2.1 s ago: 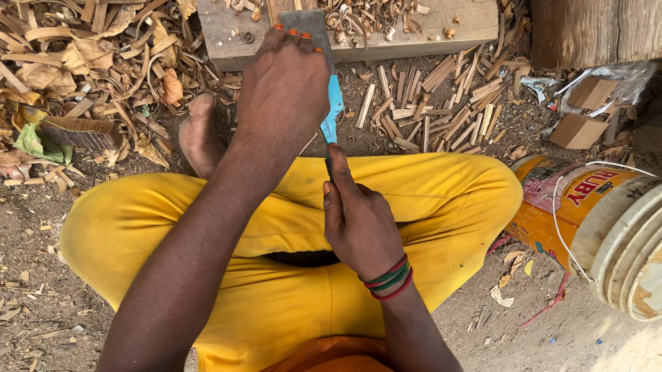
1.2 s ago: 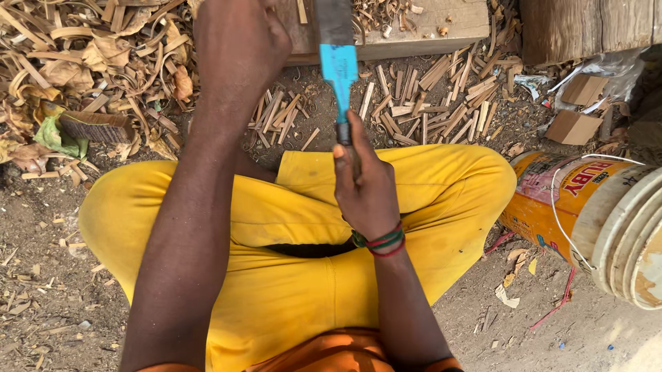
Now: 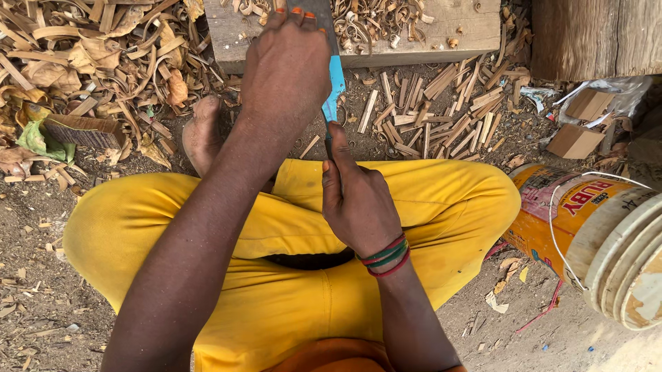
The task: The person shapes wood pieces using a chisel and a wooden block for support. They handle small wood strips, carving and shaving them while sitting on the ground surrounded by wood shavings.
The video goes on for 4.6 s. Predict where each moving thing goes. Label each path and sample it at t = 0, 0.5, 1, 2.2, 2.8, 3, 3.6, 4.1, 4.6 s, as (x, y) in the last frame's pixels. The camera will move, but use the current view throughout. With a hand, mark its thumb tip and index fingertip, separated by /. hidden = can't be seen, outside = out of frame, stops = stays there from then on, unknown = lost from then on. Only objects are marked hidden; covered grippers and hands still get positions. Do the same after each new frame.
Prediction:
wide blue chisel with wooden handle: (332, 91) (328, 89) (370, 120) (343, 127) (333, 127) (333, 127) (329, 122) (323, 103) (334, 88)
left hand: (303, 70)/(305, 51) (275, 32)/(291, 11) (306, 51)/(326, 30) (288, 48)/(293, 29) (287, 45)/(289, 33) (285, 41)/(288, 29) (285, 50)/(302, 25) (312, 79)/(308, 68) (286, 42)/(290, 18)
right hand: (326, 167)/(336, 123) (327, 158)/(344, 118) (361, 195)/(377, 158) (351, 205)/(359, 165) (342, 207)/(350, 166) (341, 207)/(351, 166) (339, 203)/(348, 160) (325, 179)/(336, 135) (334, 170)/(349, 129)

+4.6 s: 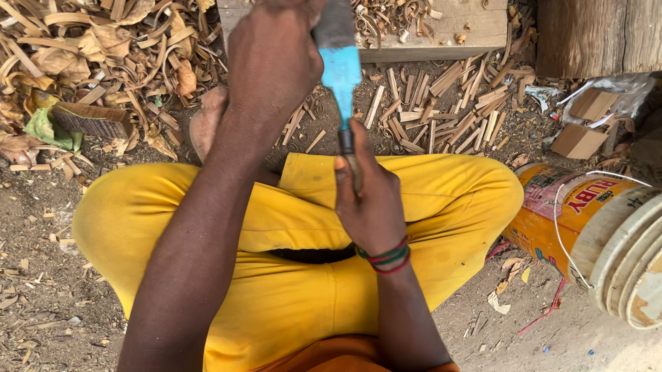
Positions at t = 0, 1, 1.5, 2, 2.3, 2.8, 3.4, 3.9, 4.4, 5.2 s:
wide blue chisel with wooden handle: (342, 81) (343, 121) (338, 116) (325, 88) (329, 77) (355, 124) (347, 121) (346, 121) (344, 128) (341, 84)
small wood strip: hidden (332, 20) hidden hidden hidden (311, 15) hidden hidden (317, 26) (317, 26)
left hand: (295, 36)/(300, 12) (292, 44)/(316, 13) (301, 42)/(318, 7) (322, 58)/(321, 27) (315, 55)/(329, 25) (296, 46)/(316, 19) (296, 40)/(311, 15) (308, 57)/(322, 17) (339, 100)/(340, 78) (325, 63)/(326, 42)
right hand: (340, 162)/(356, 122) (350, 199)/(357, 160) (346, 198)/(354, 156) (325, 162)/(336, 118) (323, 160)/(331, 117) (359, 200)/(367, 164) (354, 199)/(362, 162) (350, 199)/(358, 161) (344, 199)/(352, 158) (331, 158)/(340, 114)

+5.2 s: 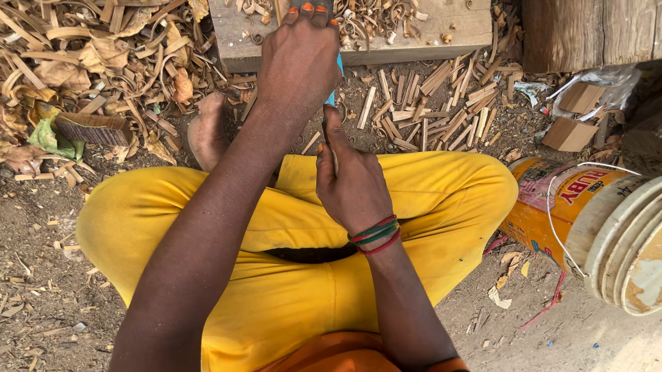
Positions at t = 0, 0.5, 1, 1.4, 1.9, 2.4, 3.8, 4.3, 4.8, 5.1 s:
wide blue chisel with wooden handle: (331, 74) (370, 83) (343, 112) (341, 103) (327, 76) (368, 76) (378, 100) (371, 99) stops
small wood strip: (303, 15) (303, 15) (317, 16) (320, 19) (322, 23) (325, 27) hidden hidden (288, 14) (297, 18)
left hand: (314, 55)/(315, 34) (279, 21)/(274, 15) (281, 20)/(285, 8) (279, 27)/(281, 14) (320, 58)/(316, 20) (298, 24)/(298, 7) (259, 13)/(255, 5) (290, 29)/(294, 21) (273, 22)/(275, 20) (257, 15)/(261, 8)
right hand: (323, 148)/(330, 103) (362, 160)/(377, 126) (350, 187)/(360, 151) (349, 180)/(356, 142) (329, 149)/(336, 107) (364, 151)/(374, 118) (373, 169)/(384, 139) (368, 168)/(378, 137) stops

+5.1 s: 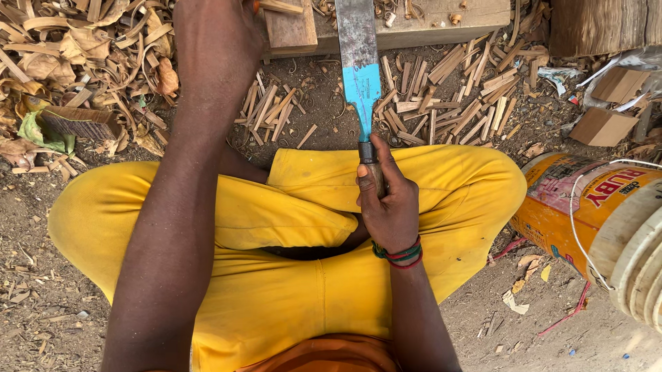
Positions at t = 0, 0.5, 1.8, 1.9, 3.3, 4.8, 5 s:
wide blue chisel with wooden handle: (362, 93) (358, 94) (355, 94) (355, 92) (593, 109) (642, 146) (640, 149)
small wood strip: (280, 7) (277, 14) (303, 103) stops
left hand: (242, 6)/outside (238, 8)/(241, 3) (249, 3)/(241, 9) (238, 10)/(232, 16) (378, 128)/(378, 126) (437, 73)/(436, 73) (432, 67)/(438, 65)
right hand: (359, 169)/(373, 136) (358, 169)/(372, 136) (357, 169)/(369, 137) (358, 168)/(370, 136) (547, 182)/(557, 144) (550, 196)/(582, 169) (550, 198)/(582, 168)

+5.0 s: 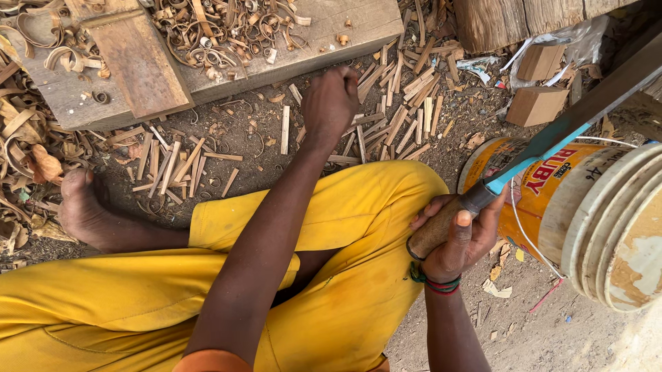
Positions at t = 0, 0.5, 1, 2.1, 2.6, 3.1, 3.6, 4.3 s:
wide blue chisel with wooden handle: (546, 146) (547, 143) (549, 143) (541, 150) (544, 146) (540, 134) (498, 123) (394, 120)
small pale wood strip: hidden hidden hidden hidden hidden (301, 73) (167, 79) (148, 74)
left hand: (349, 85)/(355, 80) (349, 83)/(351, 81) (353, 81)/(352, 86) (373, 72)/(381, 62) (379, 77)/(380, 73) (297, 102)/(295, 62) (183, 115)/(135, 44) (160, 85)/(136, 63)
right hand: (469, 215)/(503, 170) (468, 215)/(503, 174) (467, 214)/(502, 170) (463, 217)/(499, 172) (464, 213)/(500, 171) (464, 207)/(499, 168) (434, 199)/(472, 165) (368, 206)/(402, 165)

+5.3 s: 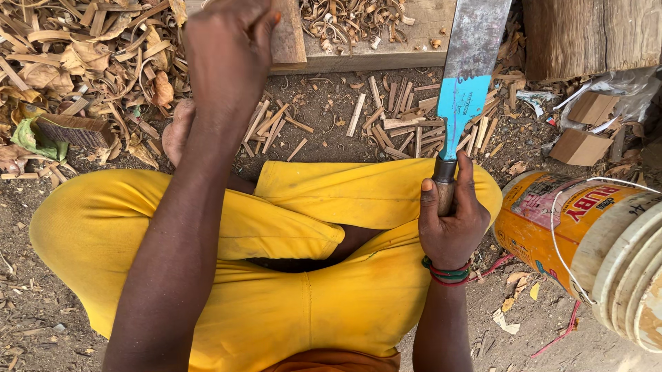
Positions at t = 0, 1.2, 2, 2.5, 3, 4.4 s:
wide blue chisel with wooden handle: (461, 106) (323, 126) (308, 120) (308, 121) (320, 132) (319, 131)
left hand: (267, 8)/(269, 11) (258, 46)/(278, 9) (261, 44)/(278, 10) (263, 37)/(274, 16) (270, 13)/(269, 17) unknown
right hand: (427, 179)/(460, 153) (324, 209)/(337, 164) (317, 202)/(326, 163) (321, 204)/(330, 164) (328, 208)/(338, 173) (328, 208)/(337, 173)

